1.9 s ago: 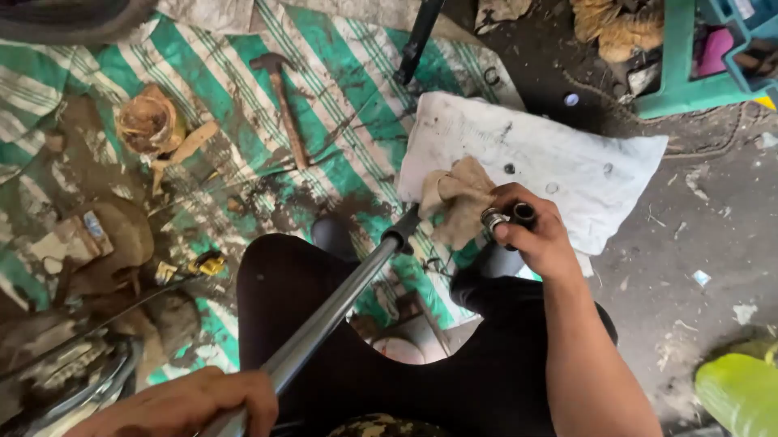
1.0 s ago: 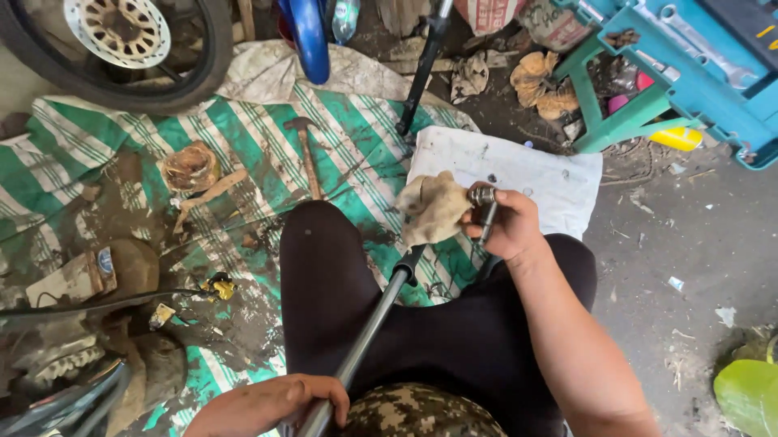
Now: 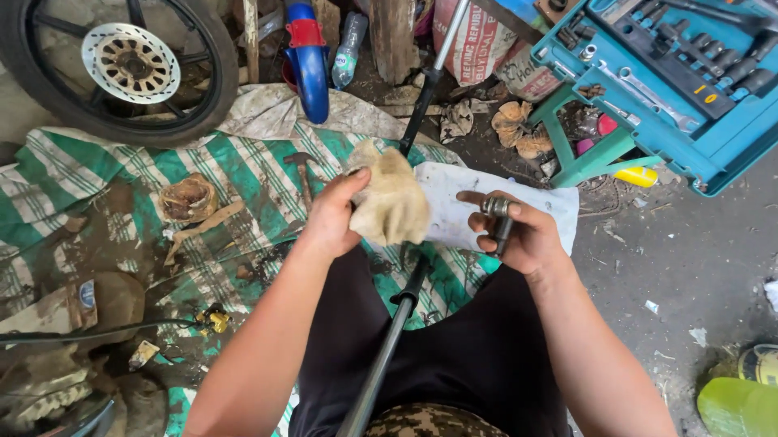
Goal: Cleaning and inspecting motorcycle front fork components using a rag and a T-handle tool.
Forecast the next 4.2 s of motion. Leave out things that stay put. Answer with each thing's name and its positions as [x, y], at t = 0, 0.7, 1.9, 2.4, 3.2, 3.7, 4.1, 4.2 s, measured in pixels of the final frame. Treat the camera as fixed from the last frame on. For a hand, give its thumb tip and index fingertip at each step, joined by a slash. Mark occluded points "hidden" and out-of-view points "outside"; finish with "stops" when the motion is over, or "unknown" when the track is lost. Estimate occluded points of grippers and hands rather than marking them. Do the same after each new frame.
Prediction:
beige rag: [389, 197] [419, 255] [408, 252] [407, 236] [381, 273] [417, 231] [414, 235] [420, 242]
silver threaded fork cap: [495, 206] [449, 224] [441, 226] [410, 238] [377, 251] [417, 208] [416, 210] [407, 205]
black deep socket: [502, 233] [458, 231] [462, 231] [492, 220] [666, 126] [678, 95] stops
left hand: [365, 174]/[367, 175] [419, 212]/[430, 198] [420, 223]/[432, 227] [408, 228]/[397, 205] [388, 224]/[414, 213] [438, 193]/[449, 196] [409, 205]/[420, 215] [404, 204]/[414, 208]
right hand: [517, 211]/[491, 206] [432, 237]/[444, 212] [443, 246]/[439, 215] [480, 228]/[485, 197] [674, 135]/[682, 102] [480, 240]/[482, 226] [456, 253]/[447, 232] [473, 250]/[467, 247]

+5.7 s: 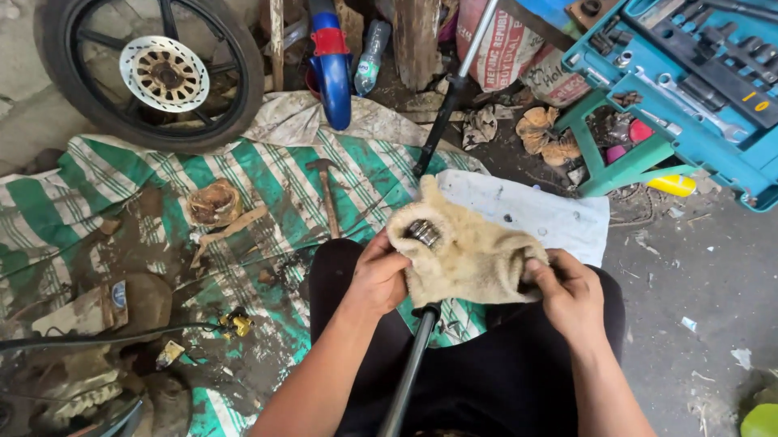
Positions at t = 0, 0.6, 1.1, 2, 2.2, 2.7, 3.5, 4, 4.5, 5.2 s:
beige rag: [464, 255] [454, 264] [497, 250] [472, 258] [455, 257] [462, 265] [477, 268] [473, 254] [473, 258] [482, 249]
silver threaded fork cap: [423, 233] [441, 238] [459, 243] [460, 251] [467, 264] [481, 257] [471, 255] [465, 253] stops
left hand: [422, 260]/[418, 220] [463, 267]/[454, 251] [457, 259]/[451, 237] [453, 258]/[445, 245] [456, 263]/[452, 252] [461, 263]/[452, 238] [479, 285]/[466, 295] [451, 272]/[444, 269] [471, 283]/[464, 278] [460, 264]/[440, 260]
right hand: [527, 269]/[529, 268] [466, 278]/[475, 255] [538, 226]/[526, 212] [526, 249]/[512, 237] [466, 285]/[474, 247] [491, 270]/[496, 241] [503, 238]/[502, 250] [513, 268]/[515, 250] [493, 255]/[490, 248] [511, 233]/[496, 225]

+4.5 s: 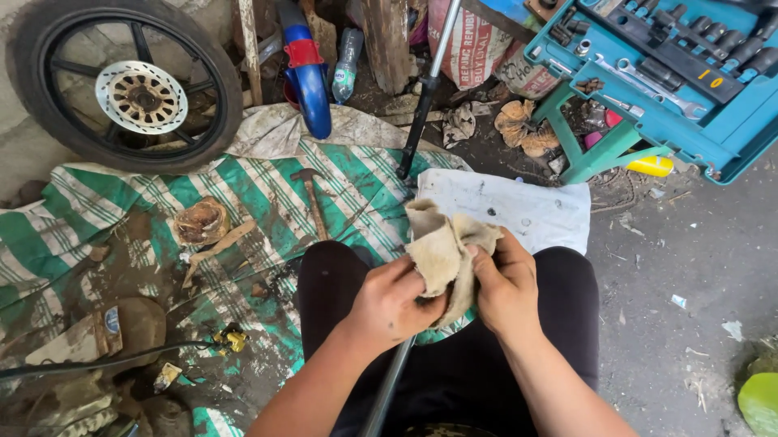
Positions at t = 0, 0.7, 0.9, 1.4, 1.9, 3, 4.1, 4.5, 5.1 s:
beige rag: [447, 255] [459, 246] [442, 248] [445, 259] [439, 261] [468, 272] [452, 275] [437, 265] [447, 277]
silver threaded fork cap: [438, 252] [438, 254] [434, 249] [440, 258] [444, 266] [448, 277] [448, 276] [460, 265] hidden
left hand: [447, 279]/[439, 274] [434, 261]/[415, 259] [432, 259]/[415, 252] [427, 275]/[425, 257] [433, 271]/[421, 252] [448, 292]/[446, 264] [441, 288]/[440, 268] [394, 285]/[395, 223] [434, 292]/[439, 270]
right hand: [467, 250]/[464, 244] [487, 228]/[473, 222] [467, 261]/[460, 237] [447, 271]/[453, 274] [468, 264]/[465, 254] [470, 283]/[466, 262] [462, 283]/[456, 255] [474, 271]/[468, 242] [452, 296]/[453, 284]

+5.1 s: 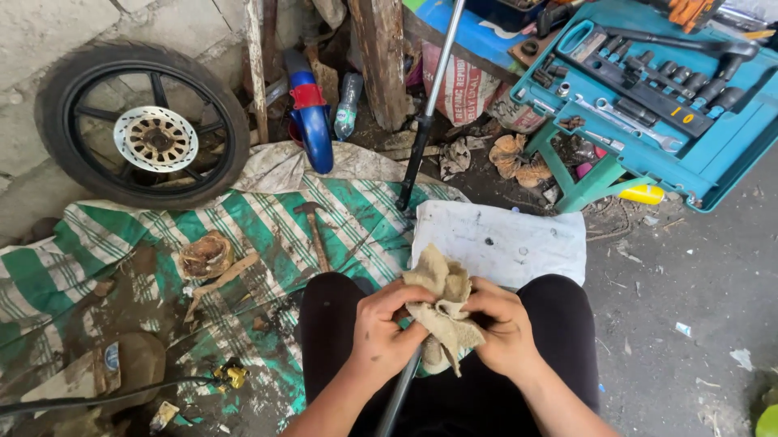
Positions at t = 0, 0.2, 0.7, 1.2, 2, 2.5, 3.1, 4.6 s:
beige rag: [442, 306] [437, 304] [424, 315] [425, 310] [433, 313] [429, 318] [423, 307] [424, 317]
left hand: [430, 322]/[434, 300] [427, 313]/[428, 298] [411, 320]/[416, 301] [415, 315]/[418, 299] [421, 328]/[422, 314] [415, 327]/[420, 312] stops
right hand: [448, 325]/[449, 313] [451, 313]/[455, 305] [437, 311]/[429, 303] [435, 304]/[426, 295] [448, 317]/[441, 304] [438, 308]/[431, 304] [433, 302]/[430, 297] [425, 317]/[427, 310]

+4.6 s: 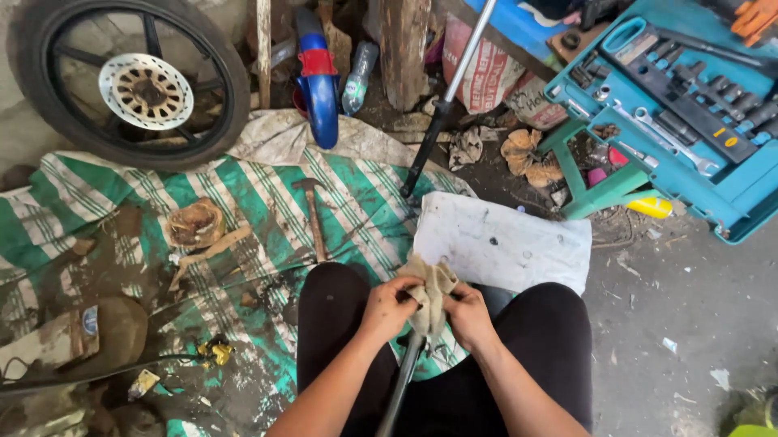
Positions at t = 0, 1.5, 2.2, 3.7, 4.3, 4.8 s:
beige rag: [429, 291] [431, 286] [429, 294] [424, 315] [449, 270] [452, 256]
silver threaded fork cap: hidden hidden hidden hidden [411, 261] [439, 282]
left hand: [414, 300]/[422, 281] [415, 307]/[427, 288] [413, 301]/[418, 290] [409, 322]/[414, 312] [415, 281]/[404, 248] [426, 276]/[440, 270]
right hand: [430, 292]/[432, 284] [435, 293]/[435, 281] [427, 289]/[428, 282] [427, 324]/[422, 309] [482, 275]/[475, 253] [477, 270]/[474, 258]

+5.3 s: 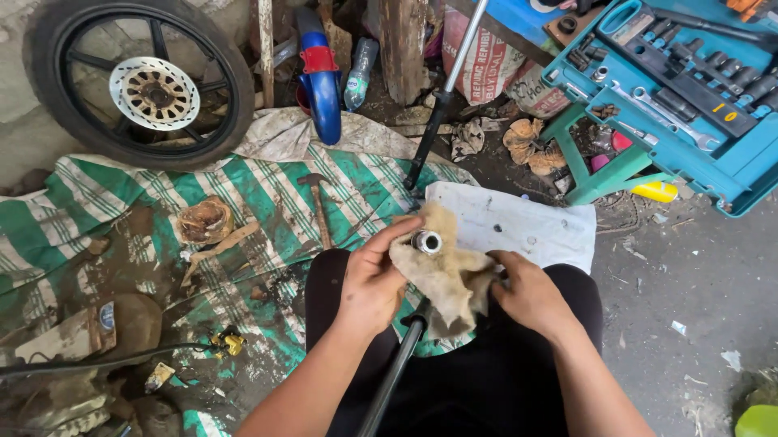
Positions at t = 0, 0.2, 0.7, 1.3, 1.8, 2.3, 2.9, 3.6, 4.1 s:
beige rag: [445, 272] [422, 272] [446, 307] [450, 284] [461, 296] [457, 301] [437, 302] [462, 312] [459, 266]
silver threaded fork cap: [428, 243] [425, 242] [457, 249] [457, 250] [457, 252] [459, 250] [456, 253] [489, 273] [504, 266]
left hand: [430, 261]/[424, 222] [419, 259]/[423, 220] [440, 261]/[445, 251] [460, 279]/[437, 259] [467, 282]/[434, 264] [452, 279]/[448, 246] [435, 274]/[450, 252] [463, 290]/[470, 271] [449, 249]/[461, 241]
right hand: [488, 289]/[484, 263] [502, 272]/[502, 246] [467, 274]/[468, 238] [479, 272]/[477, 241] [483, 273]/[476, 245] [479, 284]/[476, 253] [496, 280]/[492, 248] [494, 286]/[487, 259] [501, 267]/[497, 255]

